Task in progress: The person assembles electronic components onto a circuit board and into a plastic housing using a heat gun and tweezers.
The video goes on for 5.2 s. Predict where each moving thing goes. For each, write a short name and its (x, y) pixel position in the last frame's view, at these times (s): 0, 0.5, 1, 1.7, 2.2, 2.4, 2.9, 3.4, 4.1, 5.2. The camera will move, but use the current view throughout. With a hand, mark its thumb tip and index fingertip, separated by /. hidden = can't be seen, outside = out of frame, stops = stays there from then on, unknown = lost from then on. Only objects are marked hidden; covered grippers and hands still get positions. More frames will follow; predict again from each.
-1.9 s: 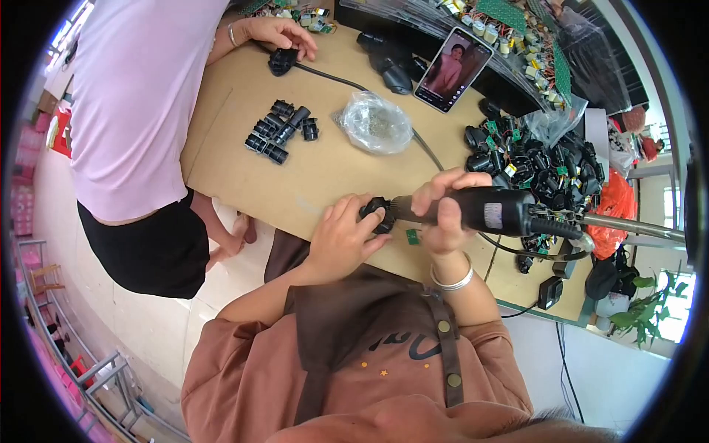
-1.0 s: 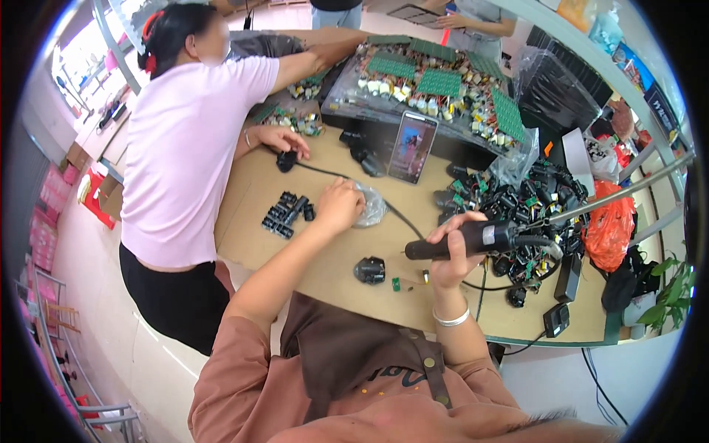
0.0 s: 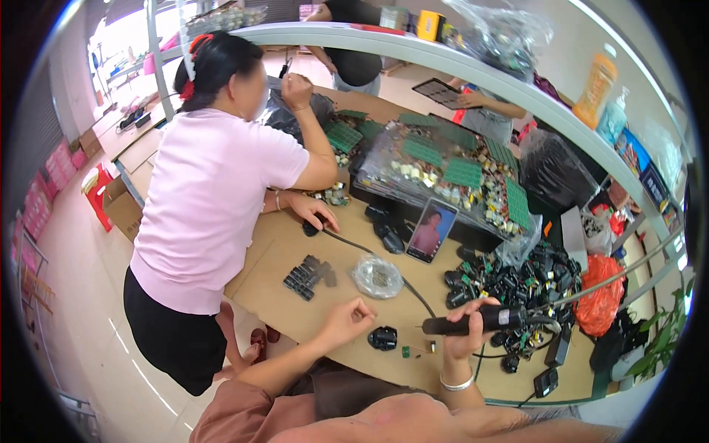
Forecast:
black electric screwdriver: (479, 321) (481, 291) (434, 274) (455, 329) (467, 354) (466, 357) (464, 354) (457, 352) (455, 341) (468, 326)
left hand: (373, 319)/(367, 316) (357, 311)/(352, 308) (352, 302)/(356, 297) (373, 335)/(379, 332) (383, 351)/(390, 351) (385, 352)/(392, 354) (387, 349)/(394, 351) (383, 349)/(389, 351) (364, 336)/(373, 334) (343, 327)/(344, 343)
right hand: (476, 313)/(488, 298) (486, 279)/(496, 267) (436, 267)/(449, 250) (452, 332)/(466, 306) (469, 358)/(479, 330) (472, 360)/(482, 332) (472, 356)/(482, 328) (463, 354)/(473, 326) (463, 341)/(473, 315) (482, 321)/(502, 287)

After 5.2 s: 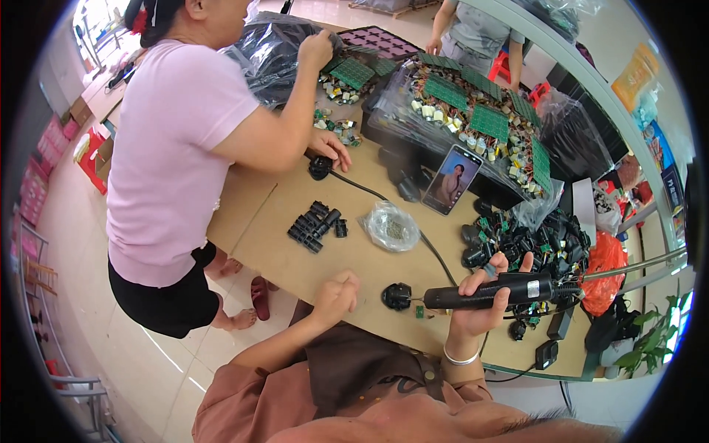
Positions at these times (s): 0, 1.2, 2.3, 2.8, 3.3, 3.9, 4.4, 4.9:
black electric screwdriver: (492, 292) (496, 252) (488, 242) (488, 240) (485, 238) stops
right hand: (509, 290)/(527, 253) (495, 251)/(509, 231) (495, 238)/(511, 221) (495, 236)/(510, 220) (493, 235)/(509, 219) stops

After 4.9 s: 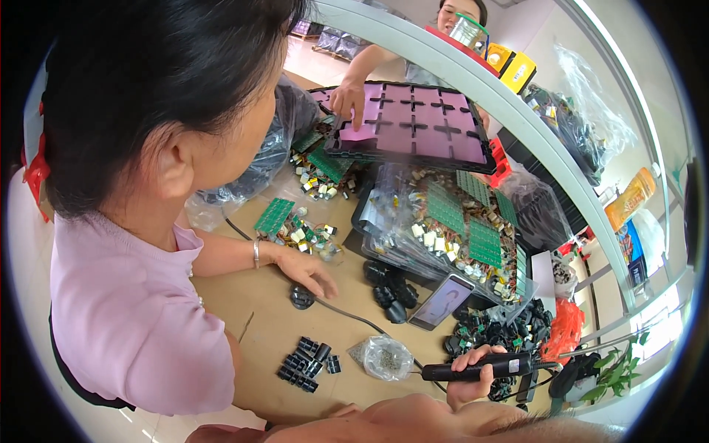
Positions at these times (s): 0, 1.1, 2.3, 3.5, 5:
black electric screwdriver: (482, 368) (491, 389) (465, 429) (470, 431) (483, 441)
left hand: (368, 399)/(372, 397) (368, 427)/(368, 426) (392, 422)/(397, 403) (396, 423)/(400, 409) (404, 432)/(408, 425)
right hand: (489, 368)/(498, 348) (502, 389)/(507, 364) (468, 440)/(476, 403) (492, 438)/(491, 407) outside/(509, 418)

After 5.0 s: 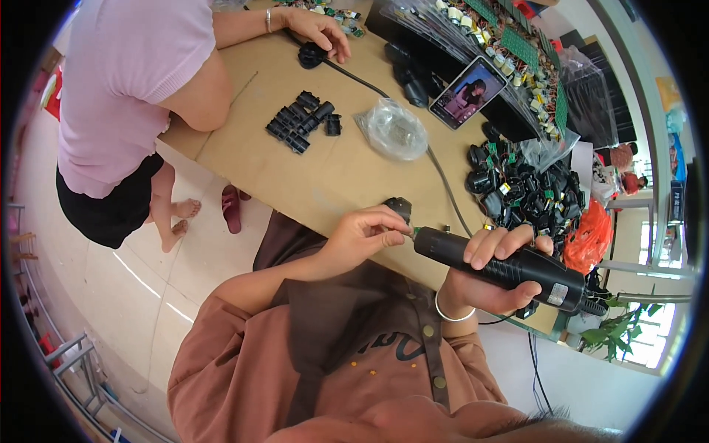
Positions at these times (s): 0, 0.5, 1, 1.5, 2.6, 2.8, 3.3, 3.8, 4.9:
black electric screwdriver: (504, 266) (481, 242) (474, 232) (472, 230) (459, 232) (456, 231) (548, 278) (562, 287) (519, 221)
black plastic housing with wired circuit board: (398, 209) (396, 215) (396, 215) (395, 216) (394, 214) (395, 214) (396, 216) (579, 183) hidden
left hand: (401, 240)/(409, 231) (397, 237)/(404, 200) (392, 233)/(402, 204) (392, 234)/(403, 203) (391, 237)/(403, 204) (392, 232)/(403, 201) (393, 234)/(401, 199) (568, 200)/(587, 167) (292, 107)/(292, 92)
right hand: (541, 297)/(545, 236) (495, 262)/(507, 210) (483, 249)/(494, 202) (485, 248)/(493, 200) (454, 248)/(464, 214) (449, 239)/(460, 209) (548, 304)/(538, 268) (534, 312)/(524, 280) (519, 211)/(517, 196)

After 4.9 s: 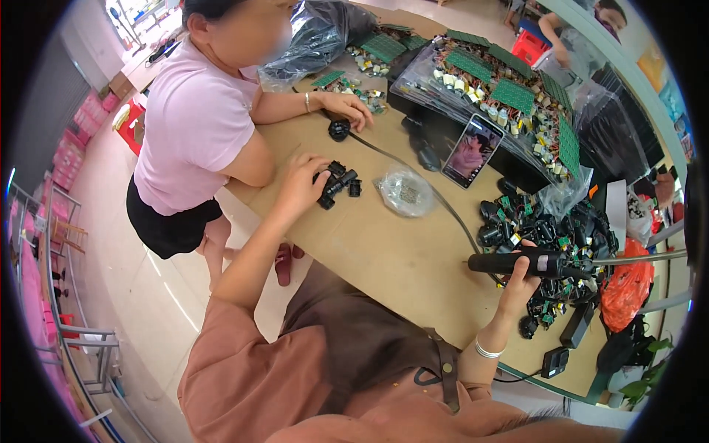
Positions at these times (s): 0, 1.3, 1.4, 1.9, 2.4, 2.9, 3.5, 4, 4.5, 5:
black electric screwdriver: (518, 264) (551, 297) stops
black plastic housing: (339, 130) (339, 130) (339, 130) (339, 130) (340, 131) (398, 224) (403, 265) stops
small circuit board with motor and battery: hidden (393, 97) (409, 113) (422, 280) (488, 281) (469, 264) (472, 268) (416, 273) stops
left hand: (325, 174)/(325, 162) (382, 92)/(383, 100) (399, 104)/(400, 111) (409, 272)/(410, 266) (347, 146)/(329, 133) (394, 240)/(401, 204) (398, 292)/(411, 249) (400, 287)/(408, 252) (400, 287)/(406, 257) (400, 288)/(405, 259)
right hand: (522, 255)/(526, 243) (450, 300)/(453, 286) (444, 268)/(434, 256) (443, 264)/(428, 260) (492, 269)/(488, 272) (467, 268)/(473, 246) (474, 270)/(476, 254) (420, 279)/(416, 263) (417, 282)/(412, 270) (419, 286)/(413, 270)

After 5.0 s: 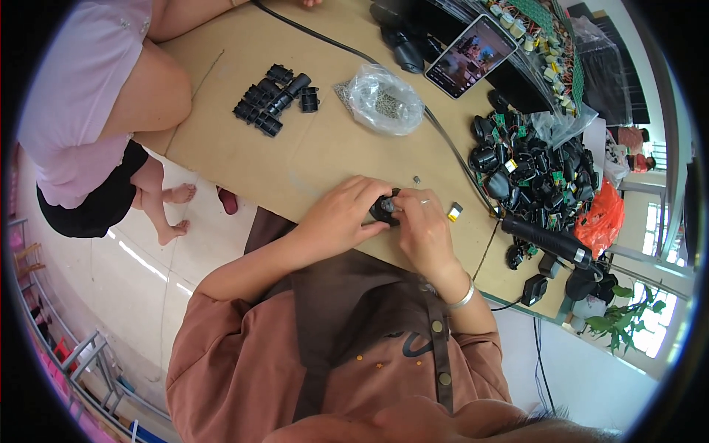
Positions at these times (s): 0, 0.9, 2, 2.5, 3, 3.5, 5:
small circuit board with motor and battery: (393, 205) (392, 206) (390, 207) (382, 207) (416, 200) stops
right hand: (405, 221)/(399, 204) (406, 213)/(401, 197) (402, 211)/(404, 203) (390, 217)/(397, 214) (427, 199)/(428, 193) (542, 276)/(558, 289) (528, 229)/(555, 197)

